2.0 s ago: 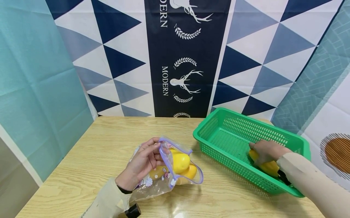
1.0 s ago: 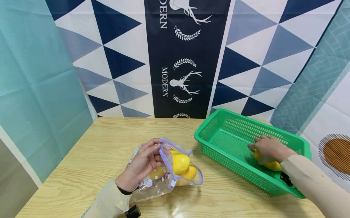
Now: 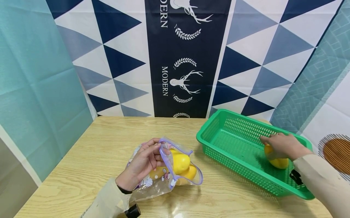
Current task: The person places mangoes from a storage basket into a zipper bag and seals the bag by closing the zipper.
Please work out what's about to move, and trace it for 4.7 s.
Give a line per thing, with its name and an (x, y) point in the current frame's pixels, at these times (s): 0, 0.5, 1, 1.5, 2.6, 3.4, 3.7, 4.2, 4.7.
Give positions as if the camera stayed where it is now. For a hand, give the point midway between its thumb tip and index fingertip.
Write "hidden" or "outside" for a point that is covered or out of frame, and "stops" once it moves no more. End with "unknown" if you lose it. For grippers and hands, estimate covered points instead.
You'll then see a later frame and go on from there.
yellow mango: (276, 157) (269, 153) (260, 148) (254, 145) (249, 135) (238, 130) (233, 132) (226, 135) (220, 140)
right hand: (272, 150) (268, 149) (264, 150) (260, 145) (260, 134) (250, 131) (247, 133) (241, 137) (236, 143)

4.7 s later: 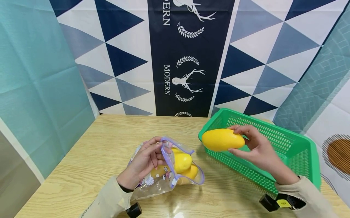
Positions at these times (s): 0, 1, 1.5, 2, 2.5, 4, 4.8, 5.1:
yellow mango: (223, 140) (207, 155) (197, 158) (191, 158) (187, 157) (175, 151) (174, 154) (174, 155)
left hand: (169, 143) (167, 142) (167, 141) (166, 141) (166, 140) (162, 138) stops
right hand: (238, 142) (223, 156) (213, 160) (206, 160) (201, 157) (186, 152) (188, 150) (191, 148)

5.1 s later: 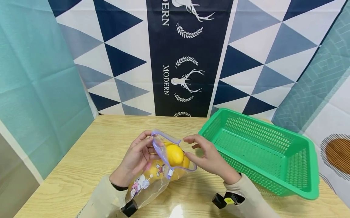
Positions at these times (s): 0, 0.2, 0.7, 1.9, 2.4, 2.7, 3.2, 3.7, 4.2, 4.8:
yellow mango: (173, 154) (173, 154) (174, 154) (170, 148) (169, 146) (171, 142) (180, 134) (176, 130) stops
clear zipper bag with purple seal: (160, 169) (160, 169) (160, 168) (162, 165) (168, 164) (172, 159) (181, 149) (178, 145) (177, 141) (177, 141)
left hand: (160, 137) (160, 137) (160, 137) (154, 133) (153, 130) (151, 127) (159, 117) (157, 112) (160, 109) (163, 116)
right hand: (190, 147) (191, 147) (193, 153) (198, 149) (206, 138) (210, 131) (218, 120) (213, 114) (209, 113) (209, 113)

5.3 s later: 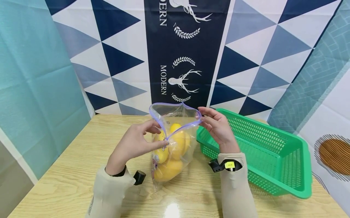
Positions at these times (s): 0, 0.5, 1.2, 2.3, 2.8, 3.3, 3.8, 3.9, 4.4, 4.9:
yellow mango: (176, 139) (179, 148) (172, 148) (165, 144) (164, 145) (161, 145) (160, 144) (160, 143) (162, 141) (162, 141)
clear zipper bag with purple seal: (173, 143) (174, 143) (171, 141) (167, 137) (166, 136) (166, 135) (168, 136) stops
left hand: (170, 137) (171, 147) (156, 129) (145, 116) (145, 116) (137, 112) (134, 111) (135, 111) (141, 113) (142, 113)
right hand: (205, 113) (205, 113) (204, 114) (207, 107) (200, 113) (207, 113) (214, 113) (214, 113) (215, 115) (215, 115)

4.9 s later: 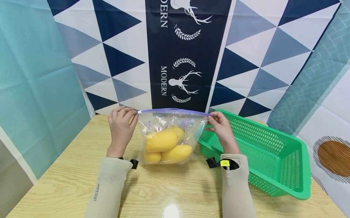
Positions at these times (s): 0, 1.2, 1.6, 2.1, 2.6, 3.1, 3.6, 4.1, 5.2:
right hand: (215, 116) (194, 111) (176, 110) (156, 110) (149, 113) (148, 112) (149, 113) (151, 112) (158, 112)

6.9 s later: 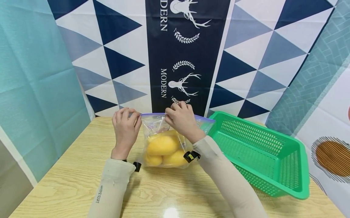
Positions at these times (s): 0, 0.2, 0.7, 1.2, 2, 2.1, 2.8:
right hand: (172, 115) (174, 115) (178, 115) (183, 115) (190, 116) (191, 116) (197, 117)

